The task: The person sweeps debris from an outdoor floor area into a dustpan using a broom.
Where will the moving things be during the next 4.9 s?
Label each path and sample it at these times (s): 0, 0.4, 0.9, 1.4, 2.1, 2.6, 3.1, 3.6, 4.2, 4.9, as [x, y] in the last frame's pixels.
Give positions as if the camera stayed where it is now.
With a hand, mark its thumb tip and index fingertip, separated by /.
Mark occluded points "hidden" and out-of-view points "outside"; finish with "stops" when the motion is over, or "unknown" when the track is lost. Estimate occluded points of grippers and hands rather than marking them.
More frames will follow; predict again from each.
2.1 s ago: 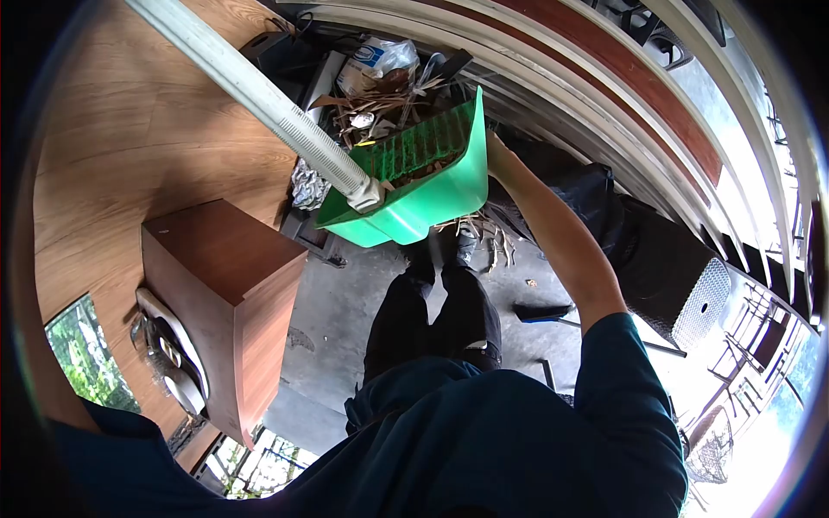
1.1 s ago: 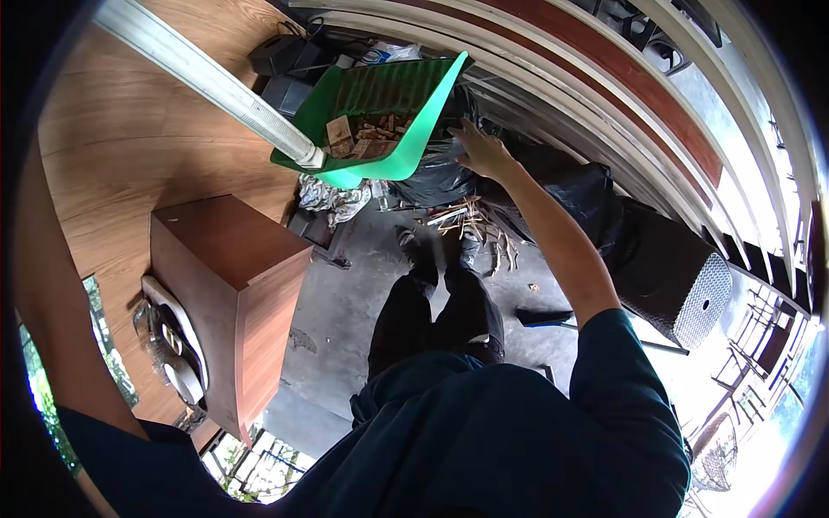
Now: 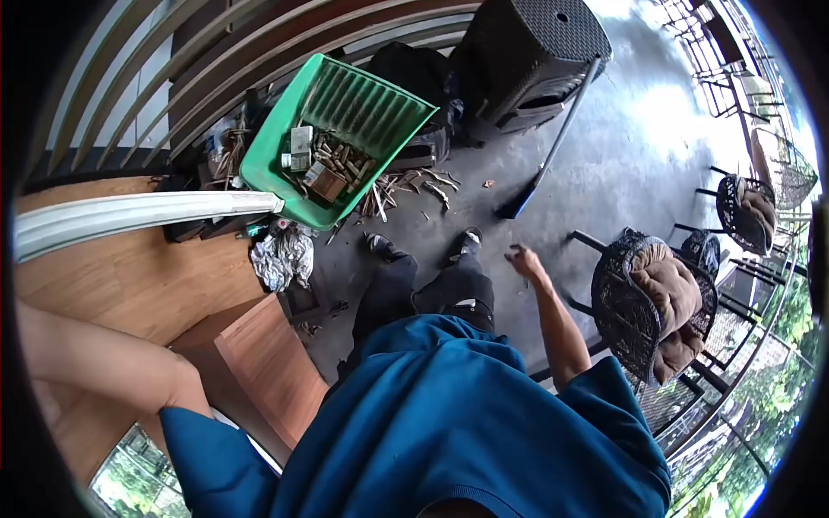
green dustpan with long white handle: [330, 145] [573, 191] [648, 246] [663, 242] [651, 231] [674, 232] [687, 191] [692, 147] [688, 107] [686, 86]
blue broom with grey handle: [557, 142] [557, 142] [572, 162] [586, 243] [570, 282] [613, 254] [637, 209] [648, 182] [662, 126] [638, 72]
right hand: [505, 255]/[511, 247] [599, 107]/[613, 100] [615, 142]/[614, 140] [645, 274]/[639, 267] [613, 323]/[607, 319] [643, 315]/[646, 306] [666, 272]/[669, 266] [687, 237]/[690, 236] [717, 168]/[717, 170] [705, 99]/[701, 97]

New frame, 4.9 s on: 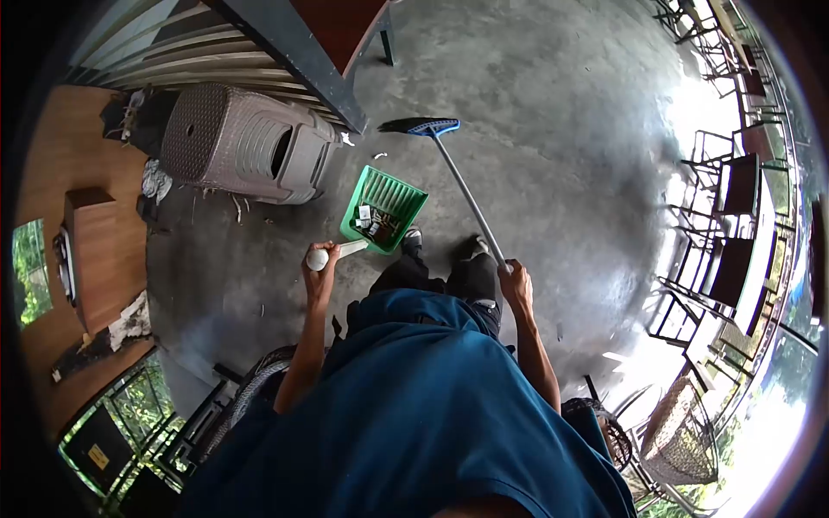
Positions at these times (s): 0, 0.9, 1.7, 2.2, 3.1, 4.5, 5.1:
green dustpan with long white handle: [382, 211] [553, 42] outside outside outside outside outside
blue broom with grey handle: [462, 185] [592, 79] [658, 37] [660, 13] outside stops
left hand: [337, 248]/[332, 250] [516, 41]/[510, 44] outside outside outside outside outside
right hand: [502, 267]/[508, 262] [616, 143]/[616, 147] [661, 55]/[661, 61] [664, 25]/[664, 30] outside outside outside

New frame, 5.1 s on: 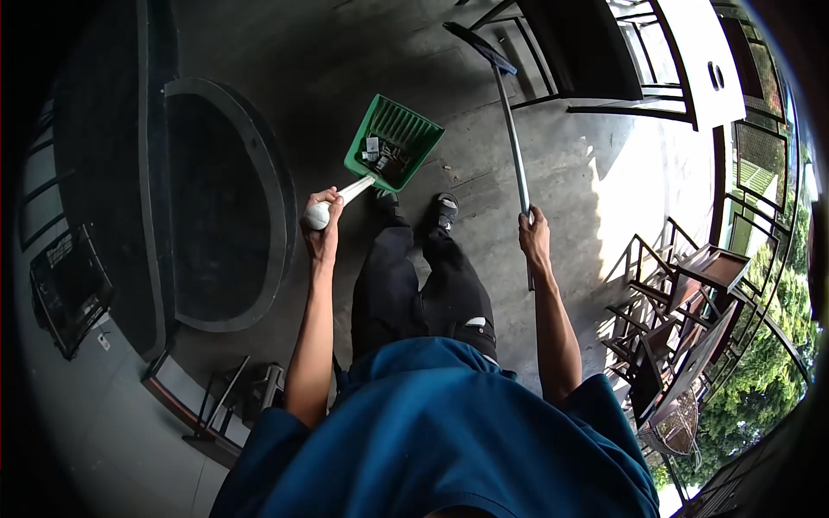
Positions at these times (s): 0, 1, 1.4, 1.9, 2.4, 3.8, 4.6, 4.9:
green dustpan with long white handle: [391, 145] [381, 130] [391, 141] [393, 152] [409, 159] [327, 223] [313, 236] [309, 236]
blue broom with grey handle: [512, 129] [494, 97] [492, 106] [491, 140] [505, 112] [437, 169] [367, 127] [409, 174]
left hand: [339, 195]/[336, 198] [346, 186]/[344, 185] [359, 192]/[357, 191] [368, 197]/[364, 197] [377, 193]/[372, 194] [334, 271]/[326, 270] [316, 280]/[310, 278] [313, 279]/[307, 276]
right hand: [523, 212]/[529, 203] [501, 163]/[511, 155] [509, 168]/[512, 160] [508, 225]/[515, 214] [514, 165]/[517, 160] [479, 235]/[482, 216] [399, 153]/[399, 141] [457, 234]/[459, 220]

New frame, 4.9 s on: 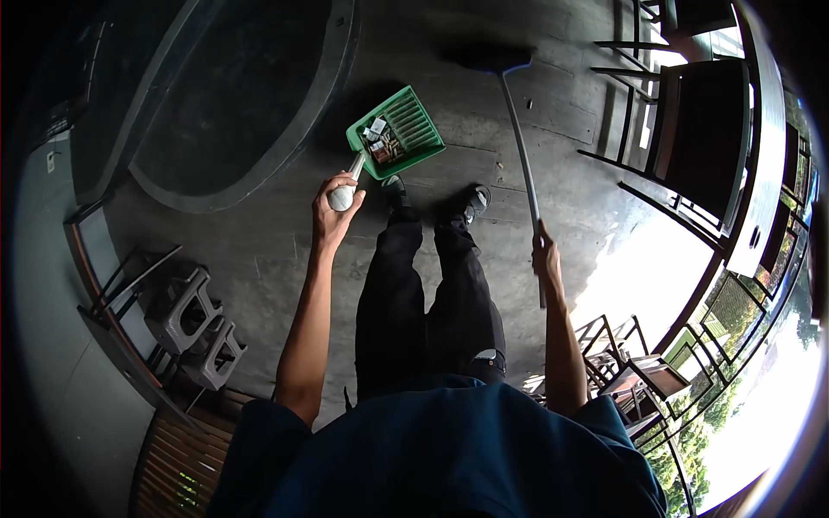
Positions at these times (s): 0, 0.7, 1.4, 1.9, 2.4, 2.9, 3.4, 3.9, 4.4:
green dustpan with long white handle: [392, 135] [431, 148] [473, 140] [439, 145] [434, 143] [468, 162] [486, 173] [479, 171] [442, 152]
blue broom with grey handle: [521, 146] [587, 169] [558, 231] [543, 133] [515, 163] [555, 261] [620, 287] [586, 271] [581, 245]
left hand: [360, 193]/[353, 185] [350, 176]/[343, 174] [373, 139]/[369, 133] [345, 153]/[342, 147] [346, 148]/[342, 141] [386, 148]/[383, 138] [412, 154]/[411, 147] [399, 152]/[398, 145] [384, 143]/[377, 139]
right hand: [536, 235]/[541, 222] [582, 253]/[587, 241] [553, 322]/[557, 308] [540, 162]/[544, 149] [517, 240]/[523, 225] [548, 359]/[553, 352] [616, 348]/[621, 343] [593, 336]/[599, 325] [603, 338]/[609, 326]

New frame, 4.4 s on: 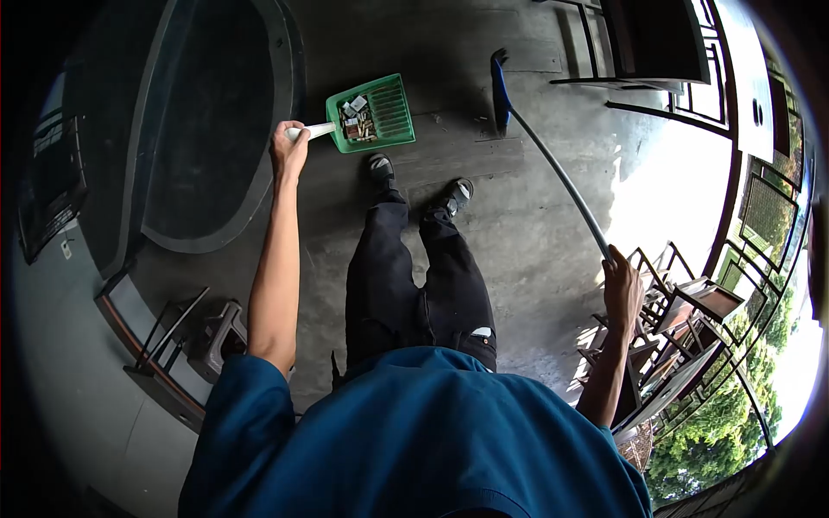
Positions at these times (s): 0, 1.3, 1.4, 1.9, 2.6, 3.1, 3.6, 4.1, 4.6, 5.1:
green dustpan with long white handle: [367, 115] [370, 129] [364, 136] [367, 150] [393, 131] [396, 163] [424, 192] [430, 185] [436, 197] [464, 238]
blue broom with grey handle: [551, 161] [551, 88] [527, 65] outside outside [450, 27] [501, 51] outside [465, 32] [520, 83]
left hand: [306, 128]/[299, 127] [303, 201]/[296, 195] [303, 213]/[296, 208] [349, 228]/[338, 224] [343, 238]/[336, 235] [396, 255]/[387, 253] [434, 277]/[424, 275] [441, 273]/[434, 273] [442, 265]/[436, 267] [477, 299]/[469, 300]
right hand: [610, 264]/[614, 249] [641, 176]/[640, 161] [627, 153]/[625, 139] [519, 19]/[514, 19] outside [524, 44]/[516, 44] [594, 89]/[579, 75] [445, 7]/[431, 5] [554, 56]/[538, 44] [612, 107]/[593, 88]

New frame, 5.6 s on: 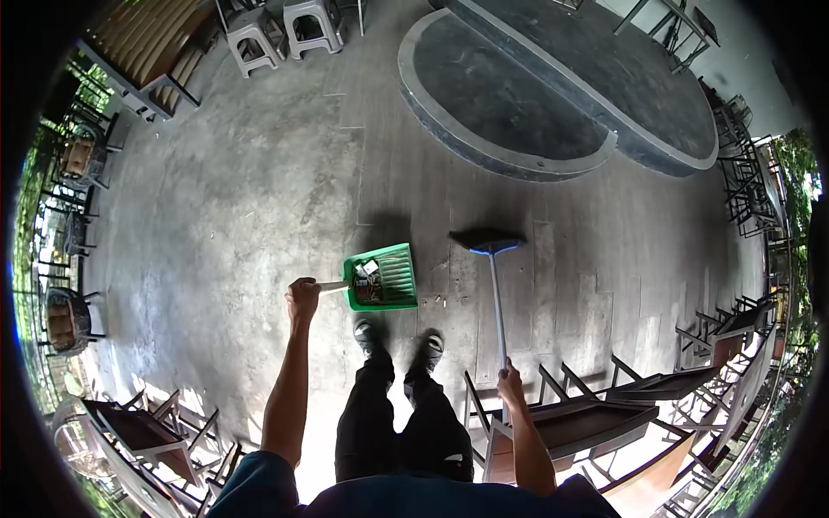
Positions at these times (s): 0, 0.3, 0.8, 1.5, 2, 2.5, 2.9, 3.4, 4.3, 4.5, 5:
green dustpan with long white handle: [377, 278] [373, 303] [359, 314] [362, 317] stops
blue broom with grey handle: [497, 304] [491, 329] [483, 310] [479, 317] [476, 351] [542, 326] [528, 334] [466, 363] [462, 340] [434, 358] [465, 330]
left hand: [316, 286]/[313, 280] [312, 307]/[309, 302] [316, 324]/[313, 319] [342, 332]/[333, 325] [343, 332]/[335, 323] [345, 333]/[337, 324] stops
right hand: [501, 371]/[506, 359] [495, 400]/[501, 385] [488, 380]/[494, 366] [486, 393]/[494, 377] [487, 425]/[494, 411] [571, 404]/[576, 398] [549, 383]/[551, 383] [509, 423]/[513, 414] [502, 410]/[507, 399] [487, 423]/[491, 410] [511, 411]/[517, 398]

